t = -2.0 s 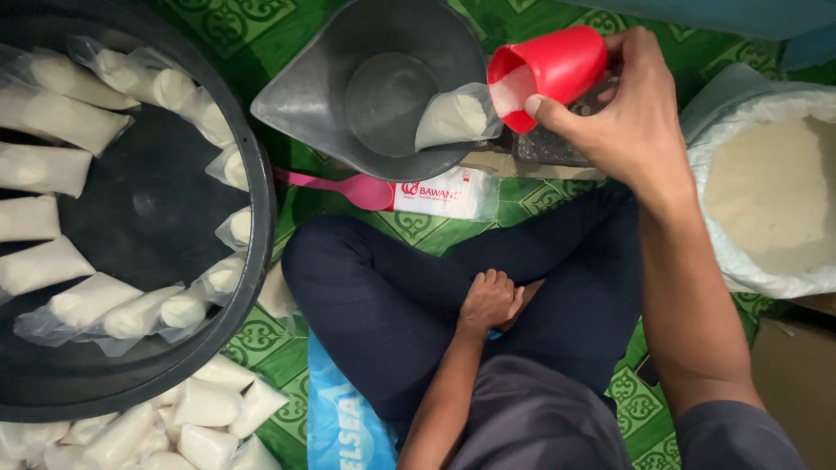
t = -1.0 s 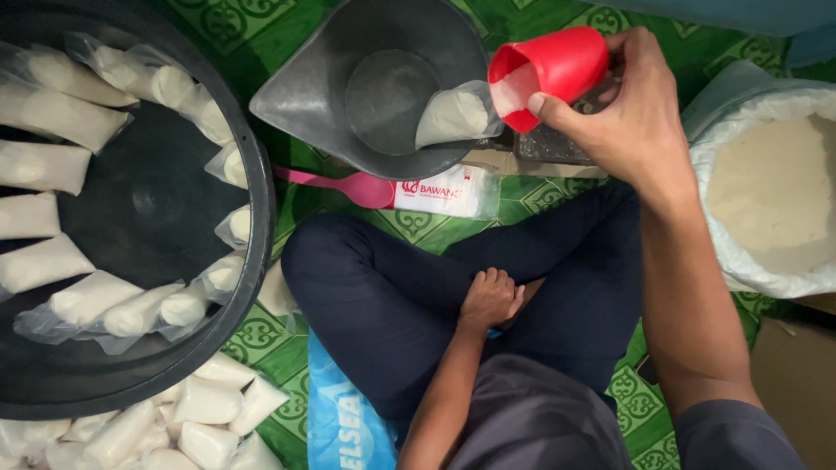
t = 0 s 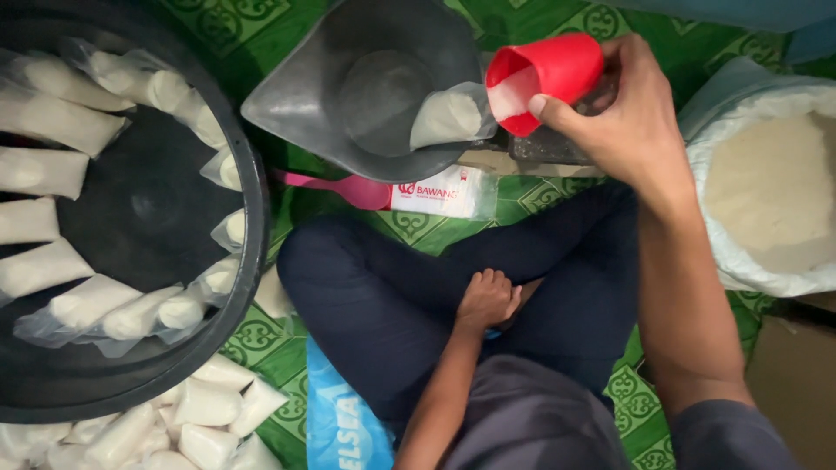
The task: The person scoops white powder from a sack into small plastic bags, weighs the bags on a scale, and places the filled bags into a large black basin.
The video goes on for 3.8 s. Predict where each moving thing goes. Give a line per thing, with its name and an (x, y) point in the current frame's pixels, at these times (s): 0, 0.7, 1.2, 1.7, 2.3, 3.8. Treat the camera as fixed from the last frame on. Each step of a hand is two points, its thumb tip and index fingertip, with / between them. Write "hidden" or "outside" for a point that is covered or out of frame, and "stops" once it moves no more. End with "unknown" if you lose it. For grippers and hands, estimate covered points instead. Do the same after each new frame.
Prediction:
red plastic scoop cup: (546, 81) outside outside (756, 172) stops
small clear plastic powder bag: (449, 117) (449, 117) (449, 117) (449, 117) (470, 113) (324, 110)
left hand: (520, 289)/(502, 288) (523, 284)/(508, 289) (520, 282)/(504, 289) (578, 257)/(560, 272) (507, 153)/(506, 114) (388, 200)/(236, 138)
right hand: (540, 104)/(594, 71) outside (784, 186)/outside outside (543, 83)/(549, 42) (352, 78)/(360, 113)

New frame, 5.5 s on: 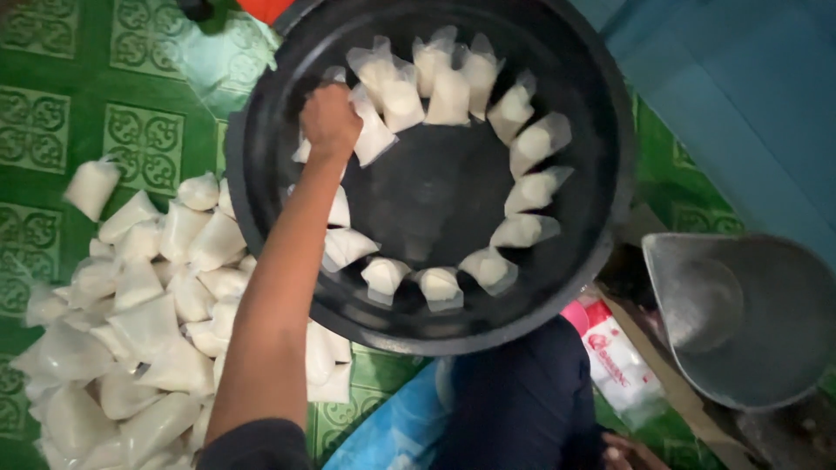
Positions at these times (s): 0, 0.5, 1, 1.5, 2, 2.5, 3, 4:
small clear plastic powder bag: (313, 136) (363, 133) (363, 133) (363, 133) (363, 133) (363, 133) (363, 133) hidden
small clear plastic powder bag: hidden hidden hidden (642, 419) outside outside outside outside
left hand: (349, 110)/(345, 101) (603, 409)/(608, 398) outside outside outside outside outside outside
right hand: (617, 437)/(605, 432) (651, 412)/(643, 400) (620, 393)/(619, 392) (659, 425)/(654, 420) outside outside outside outside

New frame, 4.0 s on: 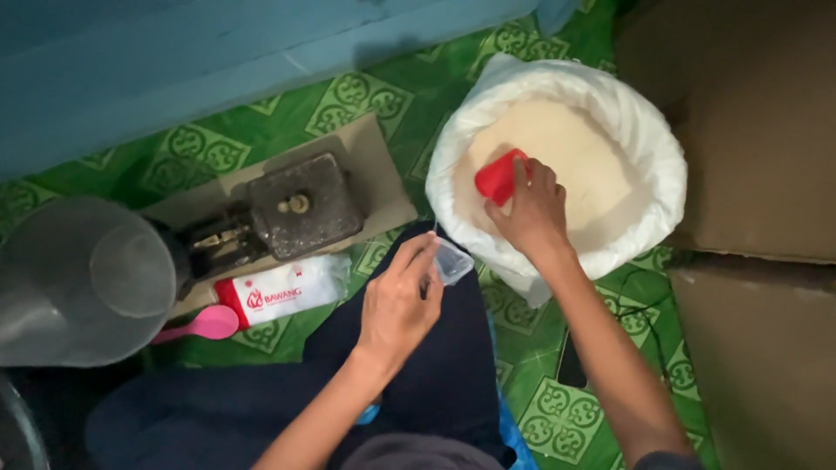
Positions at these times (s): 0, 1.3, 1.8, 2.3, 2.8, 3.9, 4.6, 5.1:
red plastic scoop cup: (500, 175) (598, 159) (598, 154) (601, 146) (596, 144) (555, 202) (577, 199) (568, 230)
small clear plastic powder bag: (449, 262) (536, 166) (548, 162) (552, 160) (541, 160) (525, 174) (535, 172) (543, 168)
left hand: (432, 271)/(439, 246) (536, 182)/(531, 145) (559, 183)/(550, 141) (564, 170)/(561, 148) (550, 175)/(550, 156) (520, 184)/(532, 161) (521, 177)/(529, 156) (529, 176)/(531, 149)
right hand: (487, 204)/(518, 165) (606, 151)/(631, 120) (585, 159)/(637, 119) (563, 155)/(646, 108) (550, 162)/(637, 105) (553, 241)/(553, 185) (573, 239)/(575, 182) (566, 266)/(567, 202)

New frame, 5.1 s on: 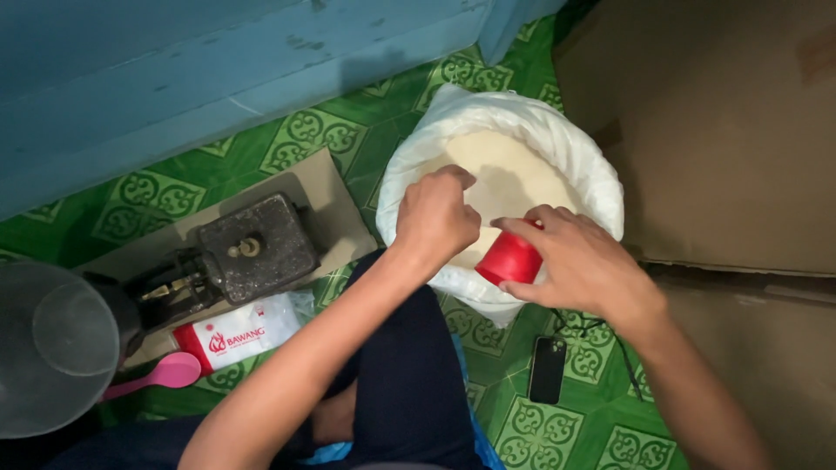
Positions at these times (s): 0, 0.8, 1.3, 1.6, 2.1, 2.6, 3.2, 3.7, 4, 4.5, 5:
red plastic scoop cup: (512, 256) (502, 177) (507, 216) (545, 209) (555, 209) (565, 202) (560, 188) (552, 186) (546, 183) (531, 182) (554, 199)
small clear plastic powder bag: (479, 200) (469, 195) (470, 193) (474, 192) (486, 207) (488, 200) (495, 193) (499, 195) (498, 195) (489, 196) (488, 196)
left hand: (466, 209)/(468, 181) (456, 208)/(463, 179) (460, 204)/(467, 166) (467, 206)/(475, 169) (472, 209)/(486, 208) (479, 210)/(482, 183) (500, 216)/(495, 171) (506, 221)/(501, 172) (505, 222)/(502, 174) (500, 214)/(505, 182) (487, 219)/(486, 174)
right hand: (506, 295)/(505, 232) (497, 208)/(509, 162) (493, 227)/(501, 203) (543, 213)/(565, 185) (557, 211)/(577, 192) (569, 200)/(590, 186) (550, 192)/(585, 168) (525, 195)/(580, 163) (511, 197)/(575, 163) (490, 195)/(562, 159) (536, 208)/(576, 197)

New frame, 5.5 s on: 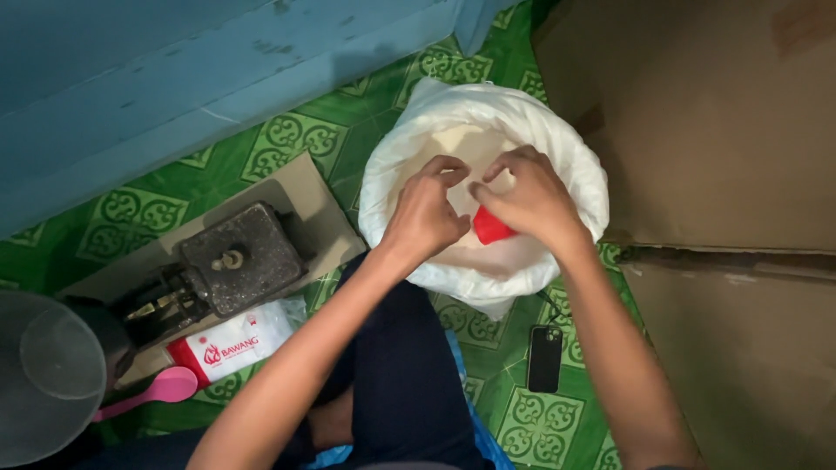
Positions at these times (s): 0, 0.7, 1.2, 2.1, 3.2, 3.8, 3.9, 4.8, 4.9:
red plastic scoop cup: (494, 225) (494, 225) (494, 225) (485, 184) (532, 182) (521, 177) (519, 175) (521, 173) (533, 177)
small clear plastic powder bag: (465, 193) (460, 202) (462, 194) (448, 191) (466, 192) (475, 190) (473, 190) (468, 191) (461, 192)
left hand: (465, 220)/(466, 175) (449, 218)/(455, 199) (443, 192)/(455, 172) (438, 204)/(443, 170) (462, 211)/(459, 170) (476, 210)/(471, 169) (476, 209)/(470, 168) (465, 209)/(462, 169) (456, 210)/(457, 172)
right hand: (478, 192)/(489, 181) (483, 193)/(484, 191) (489, 184)/(491, 189) (475, 220)/(496, 172) (528, 186)/(562, 176) (481, 189)/(560, 165) (478, 187)/(560, 164) (484, 189)/(570, 158) (510, 191)/(578, 170)

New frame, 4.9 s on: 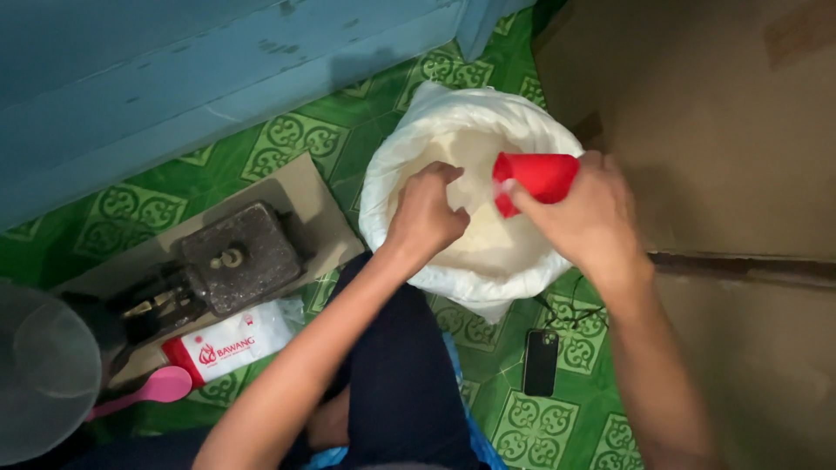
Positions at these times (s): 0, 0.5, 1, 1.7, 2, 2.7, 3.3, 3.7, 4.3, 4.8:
red plastic scoop cup: (536, 179) (481, 203) (498, 219) (527, 174) (524, 169) (531, 181) (490, 225) stops
small clear plastic powder bag: (464, 193) (451, 193) (455, 193) (477, 187) (474, 189) (463, 191) (466, 194) (470, 185) (483, 177) (487, 183)
left hand: (458, 211)/(459, 173) (449, 212)/(452, 172) (451, 209)/(450, 169) (473, 209)/(467, 167) (471, 211)/(466, 168) (463, 210)/(460, 167) (457, 212)/(464, 176) (454, 198)/(453, 178) (460, 173)/(461, 152) (463, 156)/(481, 133)
right hand: (513, 193)/(579, 173) (469, 228)/(498, 189) (477, 229)/(501, 223) (490, 189)/(565, 165) (489, 189)/(566, 157) (522, 185)/(556, 189) (504, 188)/(511, 186) (489, 180)/(494, 186) (507, 172)/(514, 178) (516, 181)/(519, 198)

